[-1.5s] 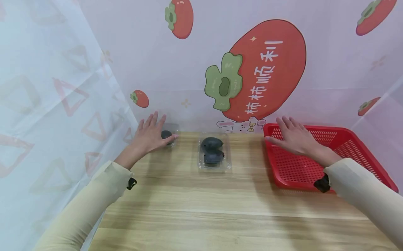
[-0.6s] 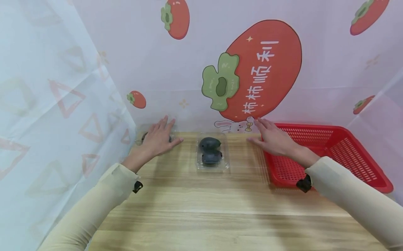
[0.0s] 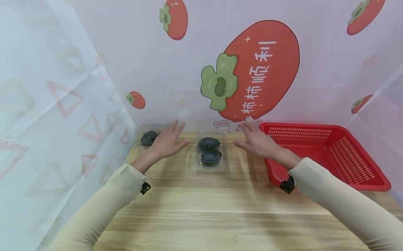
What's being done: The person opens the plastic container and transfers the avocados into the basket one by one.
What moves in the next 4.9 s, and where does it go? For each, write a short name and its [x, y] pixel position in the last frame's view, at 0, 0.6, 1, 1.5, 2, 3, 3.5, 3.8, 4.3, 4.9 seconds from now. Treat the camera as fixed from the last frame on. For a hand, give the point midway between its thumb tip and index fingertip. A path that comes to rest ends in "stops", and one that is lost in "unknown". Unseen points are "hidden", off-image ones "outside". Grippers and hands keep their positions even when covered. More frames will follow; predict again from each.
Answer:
dark green avocado: [209, 144] [209, 144] [209, 144] [209, 144] [210, 143] [204, 144] [203, 147] stops
left hand: [186, 132] [194, 135] [198, 137] [203, 138] [204, 141] [199, 147] [198, 151] [198, 143] [198, 135] [199, 141]
right hand: [236, 133] [229, 142] [223, 148] [222, 149] [221, 151] [226, 147] [229, 145] [235, 145] [235, 152] [231, 152]

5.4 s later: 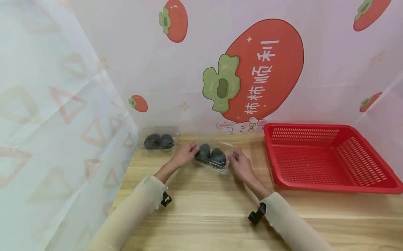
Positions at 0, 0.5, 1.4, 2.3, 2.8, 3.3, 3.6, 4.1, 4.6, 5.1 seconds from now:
dark green avocado: [218, 158] [219, 158] [218, 159] [215, 160] [209, 153] stops
left hand: [196, 153] [193, 159] [195, 154] [217, 153] [229, 164] [233, 168] stops
right hand: [235, 150] [233, 148] [233, 147] [238, 157] [238, 163] [236, 167] [235, 170] stops

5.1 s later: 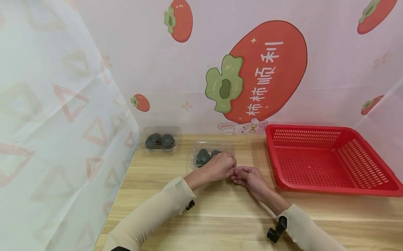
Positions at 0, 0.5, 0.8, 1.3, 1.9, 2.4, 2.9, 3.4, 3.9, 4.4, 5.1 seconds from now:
left hand: [234, 170] [233, 169] [233, 169] [233, 167] [235, 167] [232, 164] [202, 147] [187, 153] [188, 165] [193, 169] [193, 170]
right hand: [234, 172] [233, 171] [233, 170] [234, 171] [234, 169] [236, 172] [235, 164] [219, 165] [205, 165] [198, 167] [195, 168]

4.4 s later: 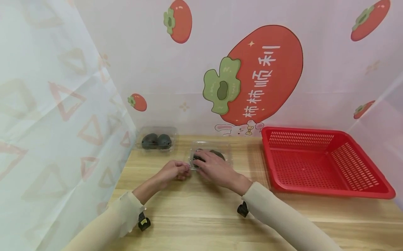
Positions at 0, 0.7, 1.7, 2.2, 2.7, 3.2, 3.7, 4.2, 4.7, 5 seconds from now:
right hand: [195, 168] [191, 169] [190, 168] [191, 168] [193, 168] [197, 167] [203, 166] [207, 161] [208, 155] [209, 150]

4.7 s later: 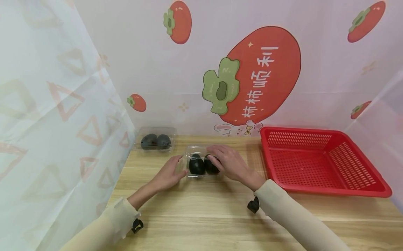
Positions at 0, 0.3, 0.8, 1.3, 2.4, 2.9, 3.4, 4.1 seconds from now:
left hand: [184, 164] [188, 163] [193, 162] [194, 161] unknown
right hand: [207, 156] [209, 150] [217, 140] [223, 135] [227, 135] [227, 140] [227, 144] [227, 146]

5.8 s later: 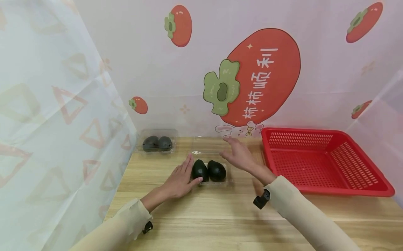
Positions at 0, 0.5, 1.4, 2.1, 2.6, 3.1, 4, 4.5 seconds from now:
right hand: [222, 146] [215, 161] [216, 171] [213, 173] stops

